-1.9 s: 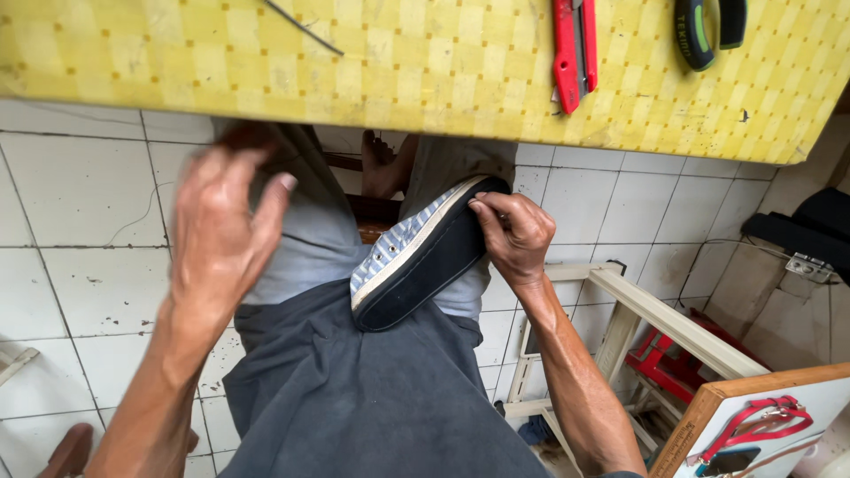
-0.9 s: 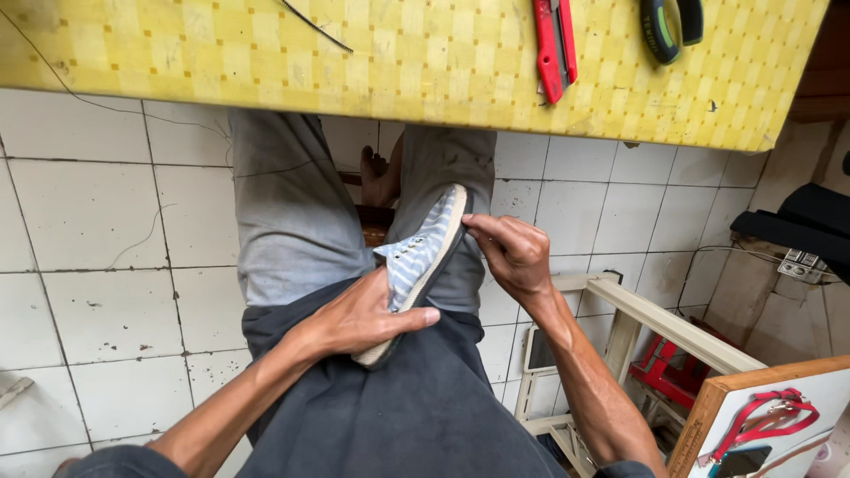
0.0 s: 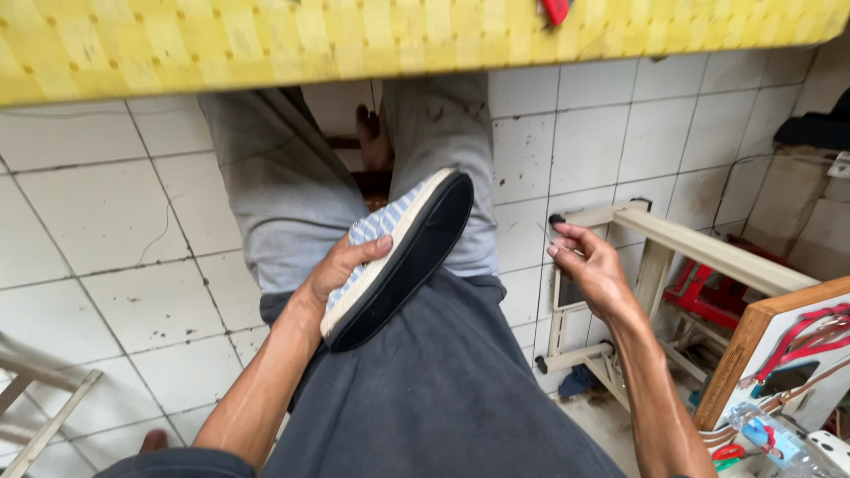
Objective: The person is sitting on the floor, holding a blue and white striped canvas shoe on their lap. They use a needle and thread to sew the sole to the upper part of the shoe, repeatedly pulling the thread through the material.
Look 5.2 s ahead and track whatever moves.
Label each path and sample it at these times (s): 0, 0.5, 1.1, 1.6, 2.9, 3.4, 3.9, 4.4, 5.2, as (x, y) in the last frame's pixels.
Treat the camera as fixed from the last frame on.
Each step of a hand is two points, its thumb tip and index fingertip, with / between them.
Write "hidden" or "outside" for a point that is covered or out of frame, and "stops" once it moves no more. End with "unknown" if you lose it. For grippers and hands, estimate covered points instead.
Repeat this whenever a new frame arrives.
blue and white striped canvas shoe: (396, 259) (393, 259) (395, 258) (396, 257) (400, 256) (409, 256) (412, 254) (406, 247) (447, 191)
stitching awl with dark handle: (570, 250) (499, 253) (466, 235) (464, 236) (468, 238) (486, 247) (488, 240) (464, 225) (517, 208)
left hand: (399, 246)/(405, 227) (387, 243)/(391, 227) (391, 243)/(395, 225) (398, 242)/(403, 223) (410, 242)/(412, 226) (427, 257)/(417, 240) (428, 267)/(419, 255) (426, 259)/(417, 255) (419, 253)/(410, 233)
right hand: (553, 251)/(560, 227) (489, 261)/(481, 227) (457, 245)/(447, 222) (460, 244)/(448, 224) (468, 242)/(452, 227) (483, 250)/(473, 237) (482, 241)/(476, 238) (457, 221)/(453, 219) (498, 203)/(497, 201)

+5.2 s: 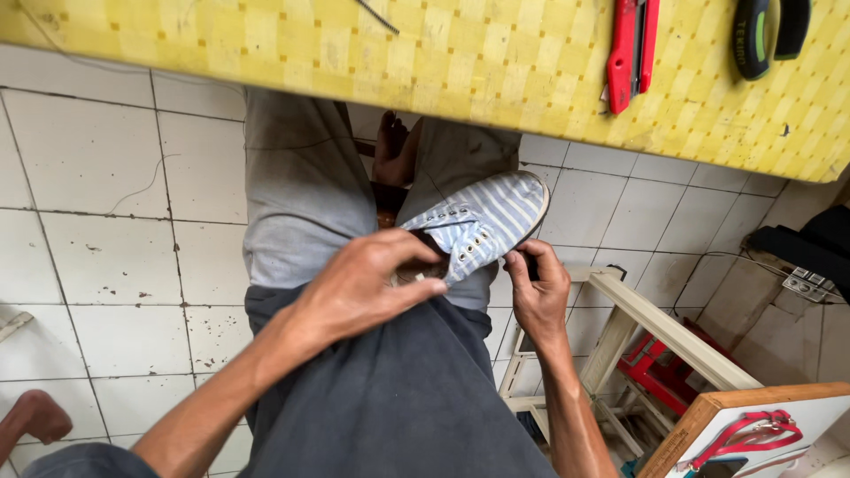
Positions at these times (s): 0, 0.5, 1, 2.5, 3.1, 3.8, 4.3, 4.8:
blue and white striped canvas shoe: (471, 232) (463, 250) (456, 264) (467, 268) (443, 222) (443, 234) (443, 243) (425, 279)
stitching awl with dark handle: (529, 263) (523, 269) hidden hidden hidden hidden (491, 256) (497, 275)
strand of black sewing thread: (252, 149) (252, 149) (252, 149) (79, 31) (118, 39) (112, 33) (105, 26) (101, 58)
left hand: (437, 289)/(430, 266) (430, 261)/(461, 208) (423, 290)/(404, 290) (431, 244)/(425, 256) (403, 177)/(407, 158) unknown
right hand: (511, 253)/(511, 251) (506, 257)/(501, 255) (513, 255)/(522, 232) (472, 253)/(472, 256) (473, 236)/(471, 244) (518, 229)/(518, 218) (485, 260)/(484, 257) (489, 273)/(487, 266)

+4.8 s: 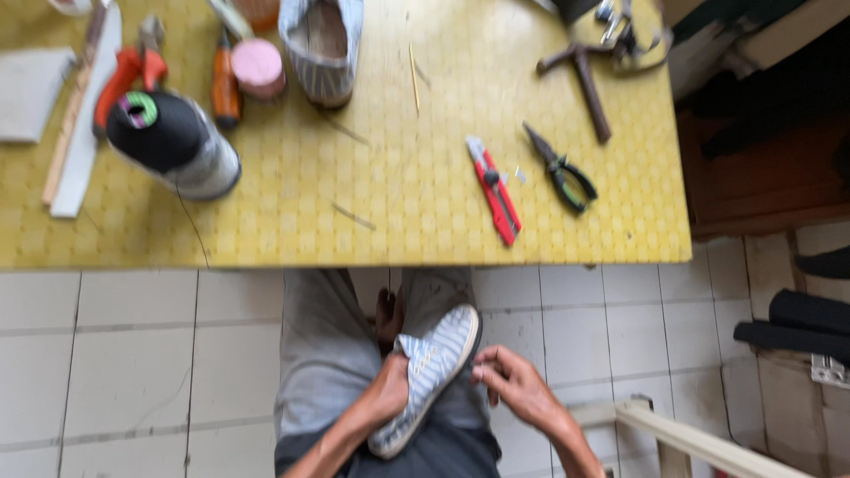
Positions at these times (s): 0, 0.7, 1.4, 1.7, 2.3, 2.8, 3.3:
blue and white striped canvas shoe: (425, 376) (428, 363) (420, 372) (427, 369) (427, 362) stops
strand of black sewing thread: (207, 263) (216, 261) (210, 253) (208, 260) (218, 259) (235, 258) (236, 263)
left hand: (444, 364)/(448, 351) (438, 357)/(419, 364) (428, 364)/(421, 372) (433, 360)/(423, 367) (431, 362)/(434, 360) (434, 358)/(431, 367) (355, 335)/(362, 357)
right hand: (476, 365)/(475, 362) (475, 354)/(476, 354) (459, 355)/(474, 362) (466, 359)/(476, 363) (465, 357)/(469, 354) (463, 354)/(467, 343) (461, 352)/(462, 344)

